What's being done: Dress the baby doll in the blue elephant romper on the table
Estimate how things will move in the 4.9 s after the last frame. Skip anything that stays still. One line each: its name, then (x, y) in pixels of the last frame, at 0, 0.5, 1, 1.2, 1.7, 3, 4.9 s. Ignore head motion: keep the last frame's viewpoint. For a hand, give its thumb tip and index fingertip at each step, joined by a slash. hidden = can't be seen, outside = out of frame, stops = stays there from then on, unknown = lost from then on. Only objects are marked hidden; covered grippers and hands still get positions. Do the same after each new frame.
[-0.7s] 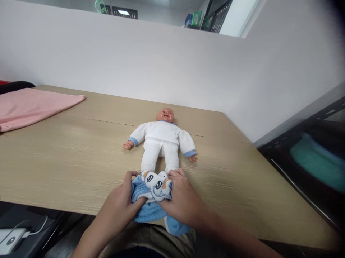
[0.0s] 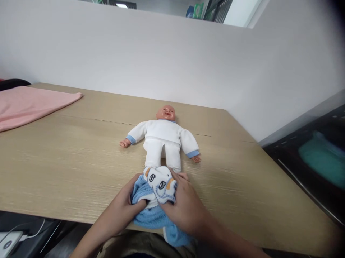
blue elephant romper: (155, 199) (155, 206) (166, 184) (166, 178) (167, 182) (172, 183) (174, 178)
left hand: (146, 199)/(150, 175) (141, 204)/(144, 173) (144, 176)/(148, 176) (147, 176)/(147, 175) (145, 156)/(145, 156) (179, 169)/(182, 170) (176, 170)/(180, 168)
right hand: (162, 197)/(154, 180) (165, 205)/(154, 176) (162, 181)/(161, 176) (163, 182)/(162, 169) (184, 166)/(173, 159) (190, 190)/(180, 179) (209, 190)/(191, 178)

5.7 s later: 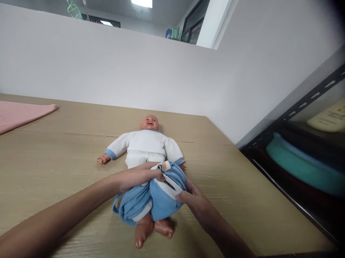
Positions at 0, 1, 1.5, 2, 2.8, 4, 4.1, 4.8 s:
blue elephant romper: (154, 195) (161, 207) (159, 229) (163, 222) (151, 213) (148, 207) (148, 205) (149, 187)
left hand: (165, 180)/(168, 178) (165, 202)/(164, 194) (150, 226)/(155, 201) (156, 216)/(162, 191) (155, 205)/(163, 190) (129, 200)/(134, 186) (125, 204)/(128, 191) (131, 165)/(131, 168)
right hand: (173, 196)/(164, 169) (163, 207)/(172, 183) unknown

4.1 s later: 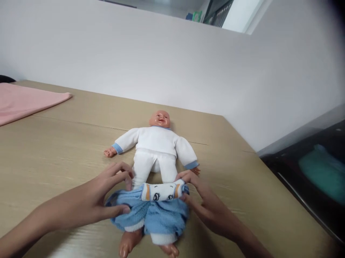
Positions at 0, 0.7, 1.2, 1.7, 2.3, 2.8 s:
blue elephant romper: (152, 211) (155, 190) (155, 181) (153, 174) (152, 170) (157, 171)
left hand: (129, 206)/(133, 191) (138, 165)/(137, 167) (139, 158)/(138, 161) (137, 155)/(137, 156) (134, 149)/(134, 153) (133, 150)/(134, 155)
right hand: (179, 190)/(176, 189) (175, 168)/(175, 173) (171, 158)/(171, 162) (172, 162)/(172, 165) (171, 156)/(173, 161) (179, 156)/(177, 161)

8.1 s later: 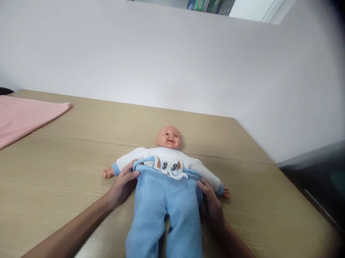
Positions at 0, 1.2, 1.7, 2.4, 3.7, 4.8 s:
blue elephant romper: (166, 203) (173, 198) (173, 200) (169, 195) (163, 192) (165, 197)
left hand: (141, 169)/(145, 168) (140, 166)/(143, 172) (140, 169)/(143, 175) (138, 173)/(142, 174) (136, 152)/(138, 154) (150, 146)/(148, 149)

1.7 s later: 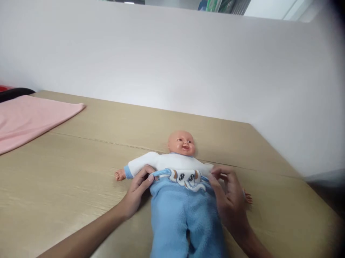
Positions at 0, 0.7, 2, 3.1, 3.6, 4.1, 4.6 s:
blue elephant romper: (186, 211) (182, 206) (176, 202) (178, 208) (179, 206) (179, 207) (178, 214)
left hand: (151, 175)/(154, 181) (151, 179)/(154, 181) (148, 157)/(149, 158) (162, 151)/(159, 153) (157, 164)/(156, 158) (156, 162)/(151, 156) (203, 175)/(201, 168)
right hand: (210, 172)/(210, 172) (146, 166)/(138, 163) (165, 163)/(172, 161) (175, 157)/(182, 160) (182, 157)/(190, 165) (207, 166)/(205, 164) (238, 208)/(236, 195)

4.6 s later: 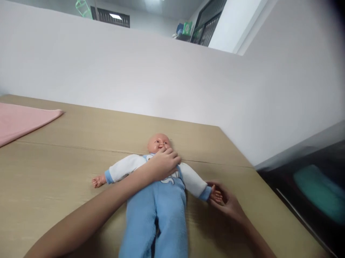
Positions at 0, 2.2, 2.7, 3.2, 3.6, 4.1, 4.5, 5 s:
left hand: (178, 171)/(177, 164) (177, 162)/(175, 161) (173, 158)/(173, 155) (169, 162)/(173, 162) (169, 163)/(174, 164) (149, 170)/(150, 167) (135, 180)/(132, 184) (126, 256)/(126, 216)
right hand: (206, 195)/(204, 185) (180, 162)/(180, 171) unknown

